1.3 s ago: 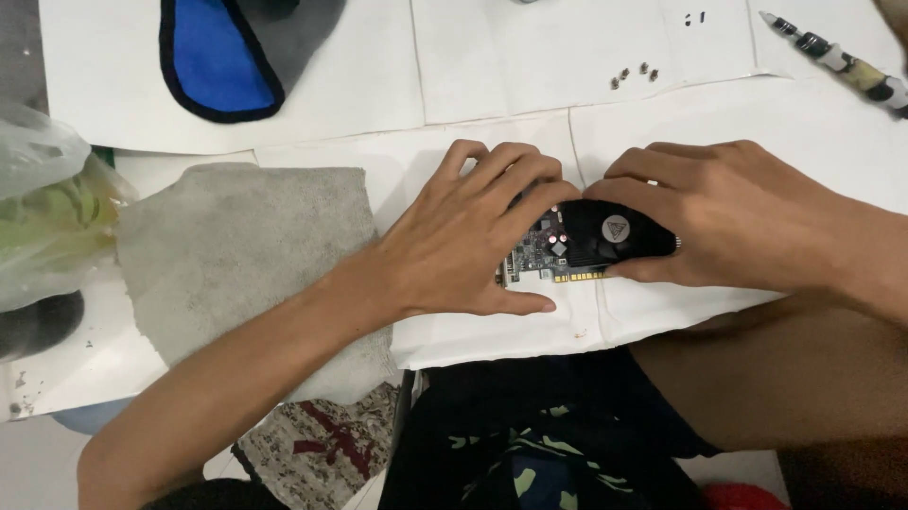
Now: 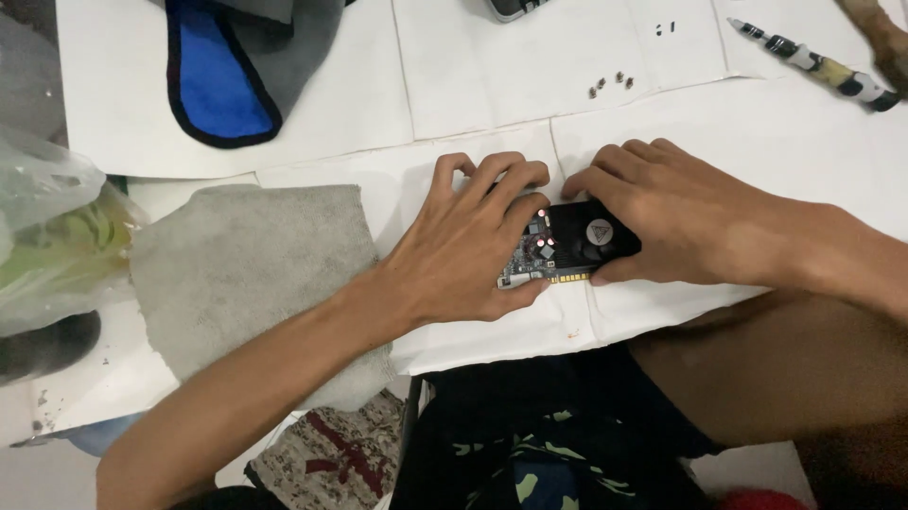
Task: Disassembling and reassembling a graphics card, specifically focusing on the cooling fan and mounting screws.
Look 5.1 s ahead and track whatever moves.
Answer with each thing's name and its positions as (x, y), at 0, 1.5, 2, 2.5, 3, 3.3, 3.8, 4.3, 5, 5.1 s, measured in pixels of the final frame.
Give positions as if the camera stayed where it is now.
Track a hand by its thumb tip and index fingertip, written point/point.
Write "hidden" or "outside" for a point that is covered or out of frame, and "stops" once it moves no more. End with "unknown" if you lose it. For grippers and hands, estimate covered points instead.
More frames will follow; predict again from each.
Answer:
black graphics card with cooling fan: (565, 241) (617, 146) (554, 188) (574, 183) (556, 186) (531, 188) (520, 170) (519, 167) (508, 163) (504, 157)
left hand: (547, 283)/(538, 198) (582, 278)/(552, 188) (548, 267)/(573, 216) (563, 244)/(568, 201) (550, 233)/(539, 173) (545, 226)/(542, 180) (530, 226)/(512, 235) (535, 227)/(521, 184) (528, 218)/(501, 226) (531, 225)/(501, 238)
right hand: (596, 284)/(570, 192) (646, 165)/(683, 174) (581, 267)/(591, 215) (633, 266)/(604, 160) (611, 236)/(576, 162) (588, 244)/(559, 163) (580, 272)/(559, 169) (582, 250)/(562, 165) (571, 242)/(554, 157) (571, 250)/(552, 157)

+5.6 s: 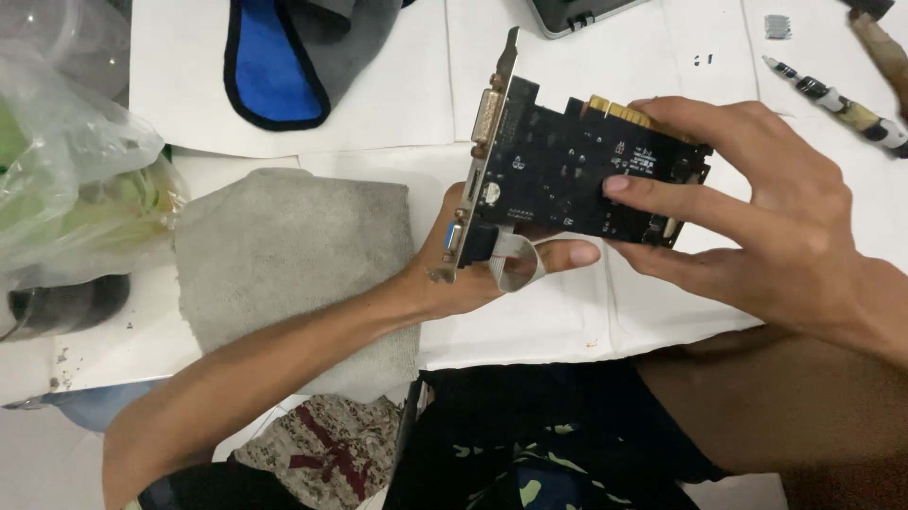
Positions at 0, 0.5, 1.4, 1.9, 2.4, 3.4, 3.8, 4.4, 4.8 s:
black graphics card with cooling fan: (582, 173) (595, 190) (583, 189) (570, 194) (609, 160) (601, 178) stops
left hand: (585, 249)/(584, 195) (546, 263)/(574, 183) (489, 171)/(575, 184) (571, 256)/(568, 234) (599, 231)/(604, 168) (591, 235)/(598, 172) stops
right hand: (606, 224)/(615, 184) (610, 231)/(627, 194) (596, 229)/(611, 192) (625, 247)/(629, 160) (631, 221)/(628, 183) (645, 208)/(659, 156) stops

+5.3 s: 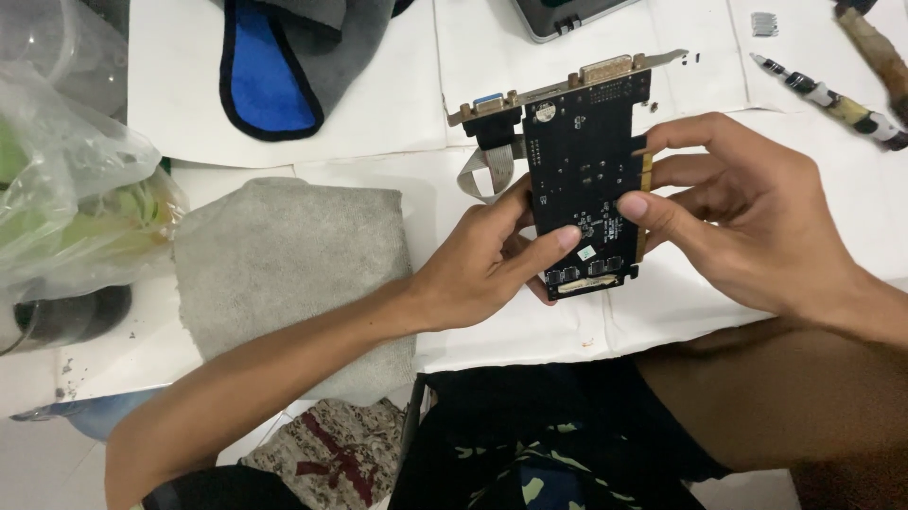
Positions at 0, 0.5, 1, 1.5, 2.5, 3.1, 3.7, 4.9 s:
black graphics card with cooling fan: (583, 177) (583, 177) (582, 176) (581, 175) (580, 176) (580, 174) (574, 170) (558, 262)
left hand: (573, 236)/(584, 179) (573, 234)/(585, 175) (572, 235)/(584, 181) (573, 234)/(584, 174) (573, 236)/(582, 176) (574, 234)/(584, 174) (574, 232)/(582, 172) (548, 302)/(557, 222)
right hand: (629, 208)/(639, 151) (628, 205)/(639, 149) (627, 205)/(636, 148) (630, 205)/(633, 143) (630, 206)/(633, 139) (622, 209)/(632, 128) (610, 244)/(596, 196) (610, 278)/(587, 261)

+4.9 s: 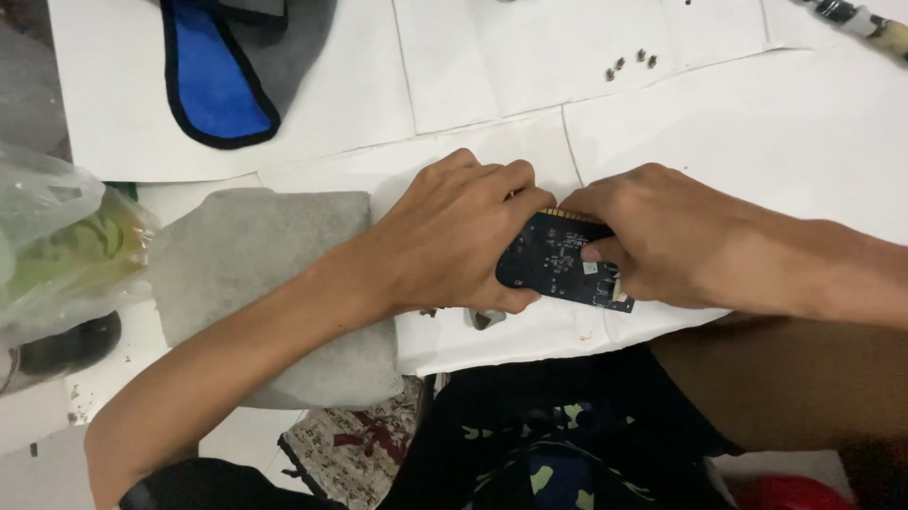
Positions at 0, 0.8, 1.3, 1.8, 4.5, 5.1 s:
black graphics card with cooling fan: (546, 255) (544, 253) (540, 250) (540, 249) (531, 238) (542, 251)
small metal mounting screw: (651, 61) (651, 61) (651, 61) (651, 61) (588, 238) hidden
left hand: (536, 300)/(541, 212) (544, 296)/(525, 210) (536, 293)/(548, 197) (535, 290)/(549, 195) (561, 253)/(567, 208) (561, 289)/(570, 210)
right hand: (605, 268)/(580, 250) (587, 295)/(567, 234) (588, 299)/(565, 232) (582, 291)/(563, 229) (604, 251)/(589, 228) (612, 271)/(590, 232)

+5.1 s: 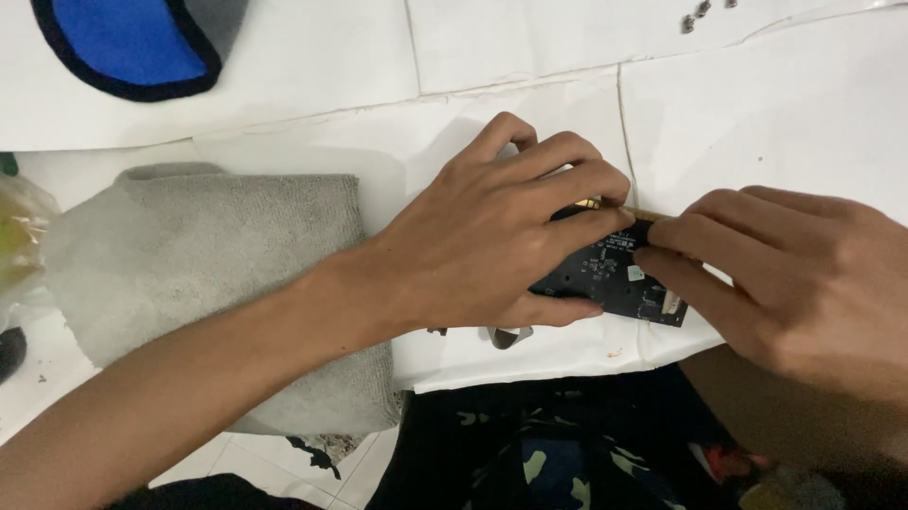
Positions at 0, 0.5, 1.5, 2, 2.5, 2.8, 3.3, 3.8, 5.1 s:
black graphics card with cooling fan: (579, 264) (581, 266) (587, 262) (586, 265) (585, 261) (576, 264) (561, 262) (559, 253) (553, 252)
left hand: (599, 311)/(622, 216) (600, 309)/(621, 217) (601, 306)/(623, 215) (597, 315)/(624, 223) (590, 316)/(621, 219) (585, 323)/(618, 219) (590, 322)/(618, 220) (586, 296)/(608, 228) (591, 304)/(620, 216)
right hand: (668, 298)/(644, 245) (673, 242)/(670, 246) (685, 232)/(688, 252) (769, 7)/outside unknown

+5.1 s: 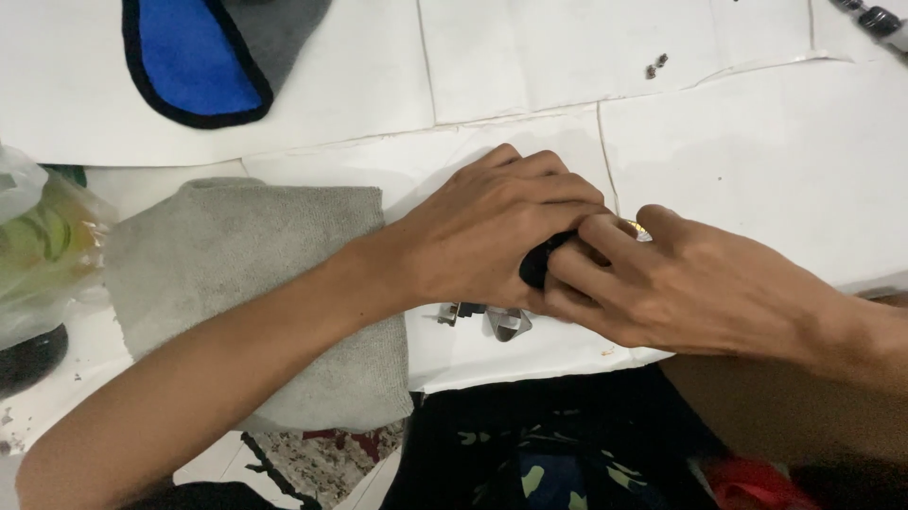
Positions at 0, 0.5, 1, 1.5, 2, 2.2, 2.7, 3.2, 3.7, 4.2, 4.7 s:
black graphics card with cooling fan: (546, 258) (579, 266) (584, 266) (574, 266) (568, 265) (555, 262) (570, 265) (558, 261) (559, 271) (558, 266) (557, 263)
left hand: (579, 302)/(600, 225) (567, 323)/(612, 218) (575, 330)/(615, 218) (578, 318)/(590, 215) (580, 321)/(590, 206) (583, 320)/(596, 207) (579, 321)/(591, 204) (583, 321)/(591, 210) (582, 321)/(595, 203) stops
right hand: (579, 265)/(585, 268) (672, 70)/(675, 50) (670, 65)/(669, 74) (636, 220)/(594, 245) (628, 228)/(605, 242) (625, 233)/(616, 252) (640, 226)/(605, 246) (609, 230)/(609, 242) (604, 230)/(584, 247) (613, 226)/(596, 236) (607, 237)/(591, 242)

